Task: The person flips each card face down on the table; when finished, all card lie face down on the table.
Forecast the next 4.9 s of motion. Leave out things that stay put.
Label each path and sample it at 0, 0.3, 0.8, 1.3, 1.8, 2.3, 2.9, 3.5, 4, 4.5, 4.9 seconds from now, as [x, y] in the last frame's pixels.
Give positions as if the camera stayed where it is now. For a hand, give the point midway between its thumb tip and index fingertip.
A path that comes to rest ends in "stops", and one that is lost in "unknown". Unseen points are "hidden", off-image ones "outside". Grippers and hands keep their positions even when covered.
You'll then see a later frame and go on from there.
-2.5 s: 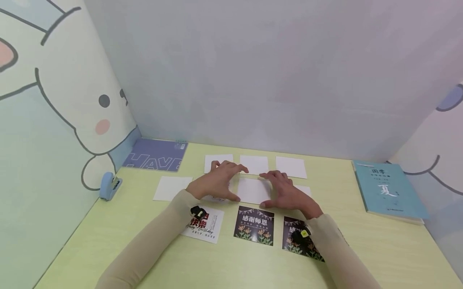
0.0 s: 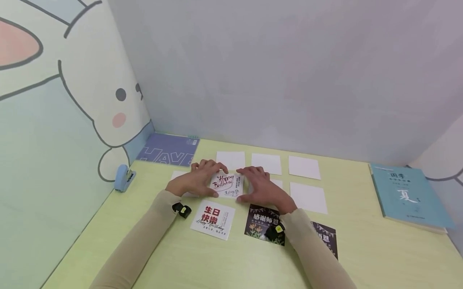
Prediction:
white card with red Happy Birthday script: [227, 185] [227, 184] [227, 183] [230, 178] [227, 177] [229, 172] [226, 178] [226, 186] stops
left hand: [222, 186] [222, 185] [223, 184] [231, 180] [235, 180] [228, 173] [221, 181] [221, 186] [220, 186] [214, 212] [214, 220]
right hand: [237, 187] [235, 189] [235, 183] [240, 176] [240, 172] [235, 178] [236, 182] [235, 185] [231, 185] [227, 204] [226, 208]

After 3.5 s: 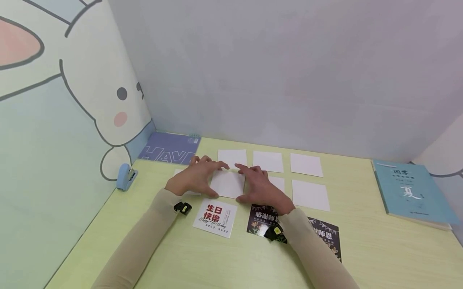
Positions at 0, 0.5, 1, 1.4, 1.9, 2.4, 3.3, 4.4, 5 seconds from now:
white birthday card with red Chinese characters: [216, 217] [216, 217] [216, 217] [216, 217] [217, 211] [219, 207] [223, 201] [216, 214] [217, 215]
left hand: [222, 184] [222, 184] [216, 210] [216, 218] [217, 211] [224, 209] [221, 200] [212, 216] [220, 212]
right hand: [236, 184] [233, 183] [228, 202] [228, 206] [227, 212] [229, 205] [229, 208] [230, 221] [239, 219]

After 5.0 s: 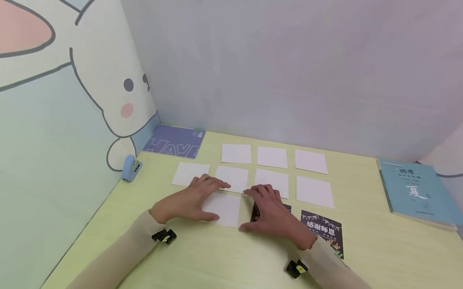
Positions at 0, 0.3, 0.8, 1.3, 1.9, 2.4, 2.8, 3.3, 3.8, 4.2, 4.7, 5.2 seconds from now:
dark floral card with white back: [271, 217] [271, 217] [271, 217] [270, 216] [269, 215] [268, 210] [271, 208] [272, 201] [274, 195] [276, 199] [273, 208] [269, 214]
left hand: [223, 205] [237, 208] [261, 215] [264, 217] [263, 214] [263, 212] [272, 212] [273, 205] [275, 198] [276, 201] [263, 203] [252, 216]
right hand: [242, 213] [255, 213] [273, 217] [278, 222] [278, 220] [280, 215] [279, 212] [282, 199] [279, 204] [274, 206] [281, 215] [279, 221]

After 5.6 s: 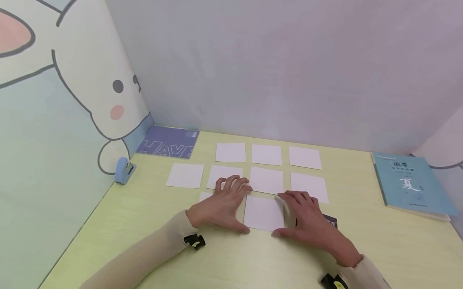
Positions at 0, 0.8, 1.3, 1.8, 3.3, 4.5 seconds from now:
dark floral card with white back: [316, 230] [316, 230] [317, 229] [317, 225] [322, 203] [313, 219]
left hand: [251, 214] [294, 220] [308, 230] [307, 225] [325, 210] [299, 217]
right hand: [277, 217] [312, 229] [323, 234] [326, 231] [332, 214] [325, 227]

